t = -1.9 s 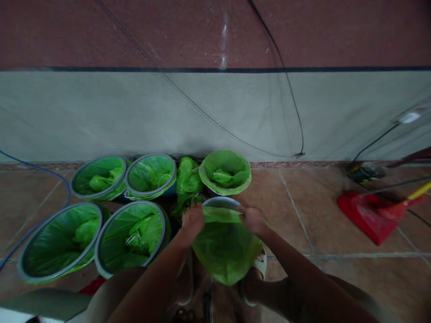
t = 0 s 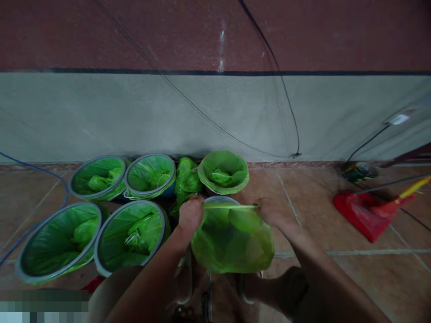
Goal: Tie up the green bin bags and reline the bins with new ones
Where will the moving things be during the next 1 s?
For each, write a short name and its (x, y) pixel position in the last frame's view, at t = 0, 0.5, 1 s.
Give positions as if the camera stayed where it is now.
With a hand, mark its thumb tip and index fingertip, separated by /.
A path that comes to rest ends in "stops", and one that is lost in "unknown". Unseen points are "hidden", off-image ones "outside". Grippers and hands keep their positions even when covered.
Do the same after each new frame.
left hand: (198, 208)/(203, 207) (208, 210)/(211, 209) (195, 207)/(197, 205)
right hand: (254, 209)/(252, 214) (230, 215)/(226, 212) (256, 203)/(255, 206)

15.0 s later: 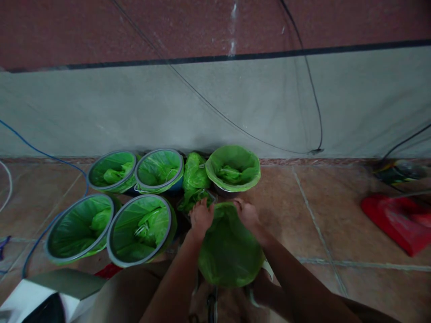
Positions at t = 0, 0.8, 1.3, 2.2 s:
left hand: (211, 207)/(206, 201) (206, 214)/(205, 210) (212, 233)/(194, 230) (214, 209)/(211, 208)
right hand: (235, 203)/(232, 202) (230, 208)/(234, 198) (247, 200)/(246, 195) (240, 199)/(246, 192)

